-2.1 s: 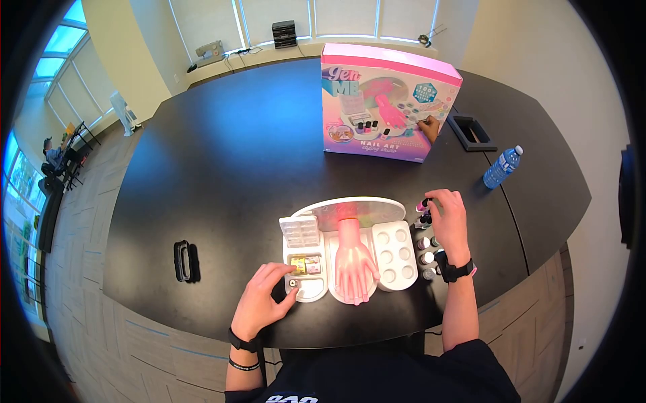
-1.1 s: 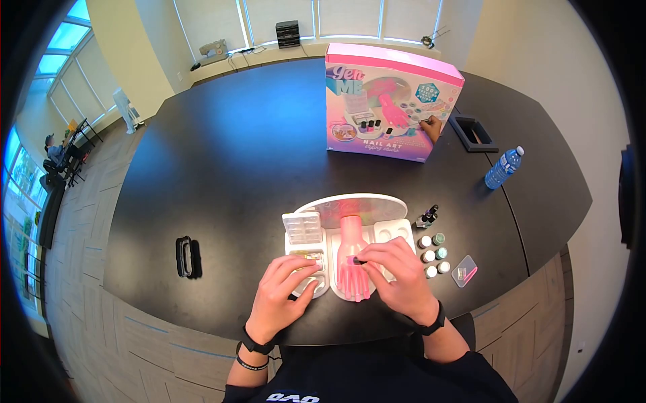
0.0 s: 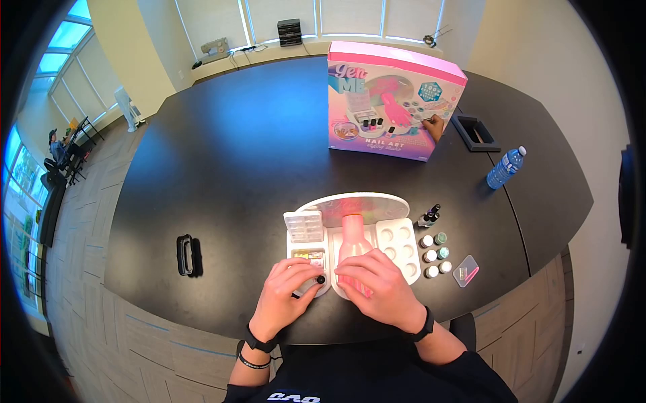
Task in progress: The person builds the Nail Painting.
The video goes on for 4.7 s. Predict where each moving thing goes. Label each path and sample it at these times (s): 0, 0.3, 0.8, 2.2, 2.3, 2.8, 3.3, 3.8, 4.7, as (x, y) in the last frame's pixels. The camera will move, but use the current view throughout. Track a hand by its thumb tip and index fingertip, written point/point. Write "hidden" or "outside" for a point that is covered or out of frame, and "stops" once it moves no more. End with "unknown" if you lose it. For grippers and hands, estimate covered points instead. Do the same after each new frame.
pink nail polish bottle: (318, 280) (306, 282) stops
purple nail polish bottle: (434, 211) (434, 211) (434, 211) (434, 212) (436, 211) (443, 203) (415, 227) (360, 269) (324, 280)
left hand: (318, 284)/(321, 269) (311, 283)/(311, 272) (307, 284)/(307, 274) unknown
right hand: (342, 282)/(338, 269) (376, 257)/(377, 248) (439, 221)/(441, 212) (442, 209)/(438, 203) (443, 208)/(440, 202) (451, 205)/(452, 190) (424, 232)/(426, 216) (369, 272)/(367, 256) (359, 278)/(357, 264)

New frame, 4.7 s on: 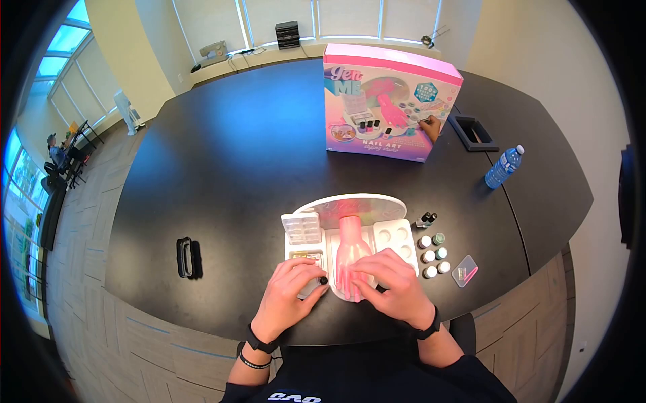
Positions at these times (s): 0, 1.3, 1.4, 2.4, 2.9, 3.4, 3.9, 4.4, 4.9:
silver nail polish bottle: (422, 222) (422, 221) (422, 221) (428, 219) (410, 230) (368, 258) (337, 284) (320, 287) (300, 290)
left hand: (324, 285)/(324, 271) (313, 283)/(311, 271) (313, 283)/(310, 271) (308, 282)/(306, 264) (313, 280)/(310, 263) (329, 284)/(328, 265) (336, 289)/(332, 268) (321, 292)/(322, 274) (302, 295)/(300, 284)
right hand: (356, 279)/(353, 265) (433, 219)/(432, 209) (429, 219)/(428, 208) (433, 219)/(431, 209) (419, 232)/(419, 222) (374, 262)/(373, 245) (344, 289)/(335, 272) (343, 293)/(337, 277) (413, 242)/(415, 230)

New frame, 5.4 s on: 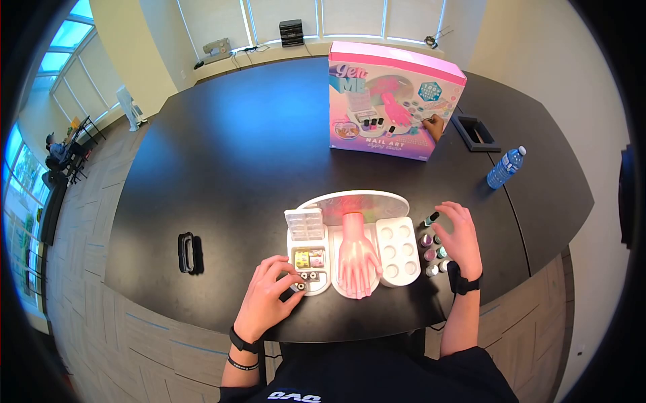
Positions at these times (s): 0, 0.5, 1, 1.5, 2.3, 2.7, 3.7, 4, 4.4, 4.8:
teal nail polish bottle: (430, 220) (430, 219) (433, 219) (432, 225) (343, 282) (334, 285) (311, 284) stops
left hand: (301, 291)/(300, 280) (300, 290)/(298, 280) (301, 289)/(299, 279) (304, 289)/(299, 280) (337, 290)/(337, 270) (334, 291)/(335, 271) (311, 290)/(312, 279) (310, 289)/(310, 280) stops
right hand: (436, 224)/(438, 207) (436, 220)/(436, 208) (438, 218)/(438, 208) (437, 226)/(438, 213) (352, 284)/(345, 268) (342, 290)/(334, 273) (402, 257)/(404, 245) (426, 247)/(428, 235) (438, 236)/(440, 226) (430, 240)/(433, 229)

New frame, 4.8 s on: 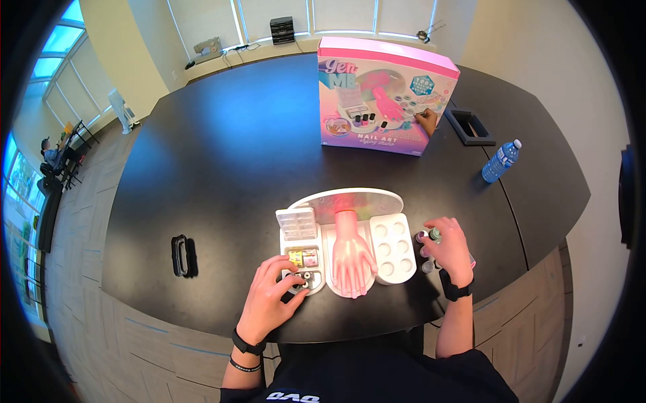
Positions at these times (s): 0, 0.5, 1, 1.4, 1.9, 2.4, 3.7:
purple glitter jar: (422, 237) (423, 235) (424, 231) (402, 228) (384, 230) stops
left hand: (304, 289)/(300, 281) (302, 288)/(297, 278) (301, 284)/(295, 271) (302, 282)/(295, 266) stops
right hand: (425, 236)/(428, 225) (422, 238)/(423, 227) (421, 234)/(425, 222) (401, 232)/(405, 218) (381, 233)/(384, 220) (380, 234)/(382, 219) (431, 233)/(435, 221)

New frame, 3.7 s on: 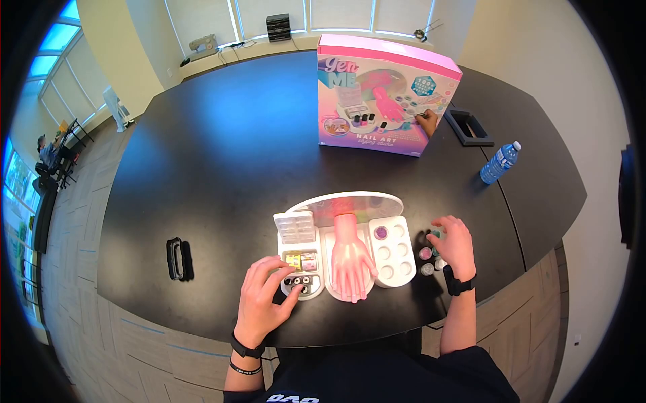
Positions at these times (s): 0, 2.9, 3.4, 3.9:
light green glitter jar: (435, 235) (399, 230) stops
right hand: (430, 235)/(434, 223) (416, 242)/(419, 226) (426, 253)/(426, 241) (426, 252)/(429, 245)

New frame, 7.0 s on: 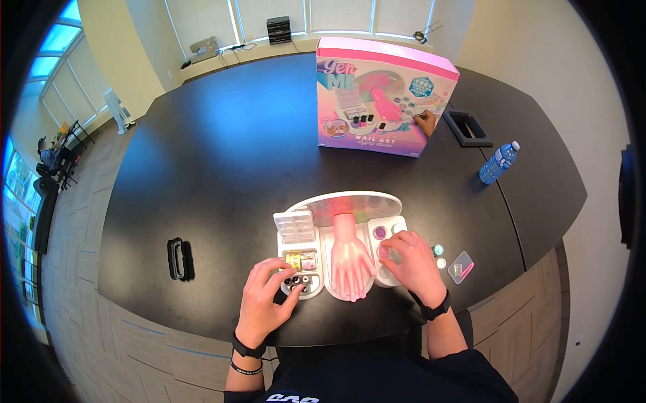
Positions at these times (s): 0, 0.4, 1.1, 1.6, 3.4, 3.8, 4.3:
teal glitter jar: (438, 250) (437, 250) (436, 250) (430, 243) (402, 248) stops

